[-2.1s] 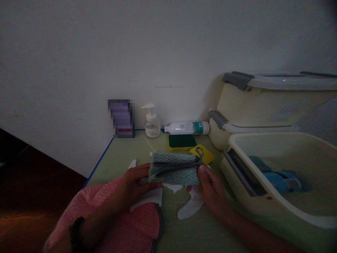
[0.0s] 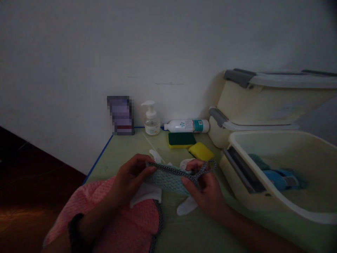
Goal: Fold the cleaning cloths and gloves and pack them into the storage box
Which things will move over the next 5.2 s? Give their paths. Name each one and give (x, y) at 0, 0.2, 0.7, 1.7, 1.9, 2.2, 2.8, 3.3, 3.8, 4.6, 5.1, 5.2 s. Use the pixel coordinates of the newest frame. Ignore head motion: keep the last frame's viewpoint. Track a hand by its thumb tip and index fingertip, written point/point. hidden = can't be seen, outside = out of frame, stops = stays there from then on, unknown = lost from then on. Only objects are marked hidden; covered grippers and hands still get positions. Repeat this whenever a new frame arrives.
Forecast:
green cleaning cloth with checkered trim: (171, 179) (168, 180) (172, 160) (152, 123) (153, 121) (151, 123) (168, 126) (185, 128) (190, 117) (188, 134) (189, 164) (190, 165)
left hand: (154, 168)/(152, 165) (152, 165)/(149, 161) (161, 152)/(156, 144) (146, 116)/(150, 109) (134, 112)/(143, 106) (151, 119)/(156, 112) (159, 120)/(172, 109) (170, 129)/(175, 109) (154, 116)/(145, 117) (168, 115)/(164, 118) (187, 129)/(195, 123) (185, 129)/(197, 120)
right hand: (184, 178)/(188, 171) (178, 187)/(180, 173) (192, 172)/(184, 157) (147, 143)/(169, 136) (169, 114)/(176, 115) (162, 118)/(157, 114) (169, 139)/(168, 112) (194, 117)/(176, 109) (213, 107)/(192, 103) (213, 137)/(202, 127) (183, 143)/(197, 136) (184, 147)/(196, 136)

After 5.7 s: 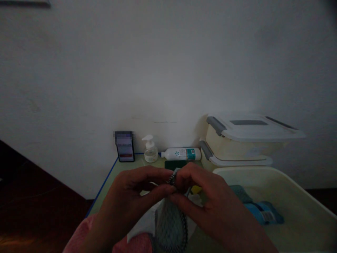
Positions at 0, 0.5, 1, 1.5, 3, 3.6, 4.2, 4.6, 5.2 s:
green cleaning cloth with checkered trim: (172, 219) (176, 221) (171, 212) (168, 194) (175, 168) (174, 176) (169, 177) (166, 170) (165, 179)
left hand: (173, 190)/(176, 180) (169, 196)/(177, 184) (154, 179)/(160, 183) (137, 163)/(135, 160) (124, 146)/(128, 151) (124, 145)/(133, 146) (123, 145)/(129, 148) (118, 146)/(123, 148) (128, 149)/(131, 157)
right hand: (173, 197)/(175, 194) (172, 202)/(176, 200) (179, 179)/(177, 184) (185, 198)/(182, 180) (236, 155)/(216, 150) (232, 147)/(213, 143) (224, 144)/(208, 140) (224, 148)/(212, 147) (216, 145)/(204, 143)

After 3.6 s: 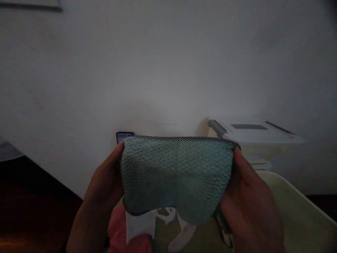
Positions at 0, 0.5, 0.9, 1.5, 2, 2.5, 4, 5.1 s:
green cleaning cloth with checkered trim: (176, 174) (171, 176) (168, 169) (167, 178) (169, 179) (166, 177) (169, 184) (165, 200)
left hand: (127, 144)/(136, 144) (126, 143)/(132, 146) (122, 144)/(126, 147) (132, 147)/(133, 155) (133, 147)/(136, 156) (137, 149)/(137, 155) (135, 168)/(139, 157) (152, 180)/(149, 188)
right hand: (233, 148)/(214, 144) (225, 145)/(209, 142) (225, 149)/(213, 148) (217, 146)/(205, 144) (217, 144)/(208, 145) (208, 146)/(199, 148) (212, 166)/(208, 160) (204, 165)/(198, 161)

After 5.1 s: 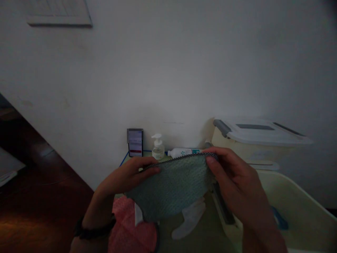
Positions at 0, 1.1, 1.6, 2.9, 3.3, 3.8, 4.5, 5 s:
green cleaning cloth with checkered trim: (171, 186) (174, 186) (186, 179) (173, 179) (177, 178) (175, 172) (169, 173) (171, 181)
left hand: (160, 170)/(157, 178) (160, 170)/(151, 182) (147, 170)/(148, 168) (137, 141)/(137, 142) (132, 137)/(133, 136) (127, 141)/(126, 146) (131, 142)/(129, 139) (159, 158)/(152, 157)
right hand: (207, 158)/(202, 154) (206, 156)/(205, 155) (226, 149)/(225, 169) (216, 150)/(212, 156) (208, 176)/(210, 170) (210, 167)/(207, 161) (212, 153)/(213, 152) (187, 167)/(201, 172)

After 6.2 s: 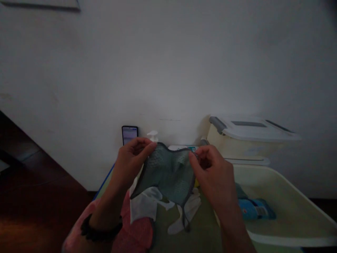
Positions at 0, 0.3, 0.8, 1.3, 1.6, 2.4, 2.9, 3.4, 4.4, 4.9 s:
green cleaning cloth with checkered trim: (167, 172) (166, 167) (176, 177) (161, 173) (167, 173) (173, 184) (169, 191) (169, 191) (169, 194) (169, 194)
left hand: (156, 145)/(153, 147) (129, 136)/(126, 137) (134, 148)/(127, 152) unknown
right hand: (190, 154)/(194, 157) (204, 149)/(208, 153) (218, 146)/(221, 151) (200, 157)/(209, 158) (184, 158)/(196, 169) (180, 163)/(183, 164) (173, 170)/(169, 168) (174, 171)/(171, 169) (170, 173)/(164, 165) (171, 172)/(163, 164)

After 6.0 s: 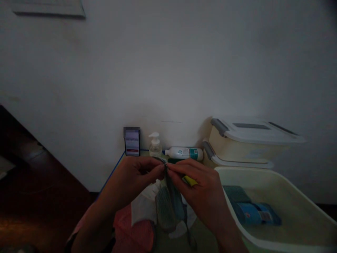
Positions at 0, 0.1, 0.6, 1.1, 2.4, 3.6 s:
green cleaning cloth with checkered trim: (168, 198) (168, 198) (169, 193) (174, 193) (166, 180) (161, 178)
left hand: (165, 169)/(168, 176) (166, 170)/(169, 176) (169, 171)/(178, 166) (156, 167)/(156, 145) (153, 148)/(154, 148) (159, 158)/(161, 154)
right hand: (170, 173)/(164, 168) (170, 173)/(164, 167) (173, 169)/(168, 162) (193, 169)/(190, 166) (185, 160)/(181, 156) (182, 159)/(195, 133)

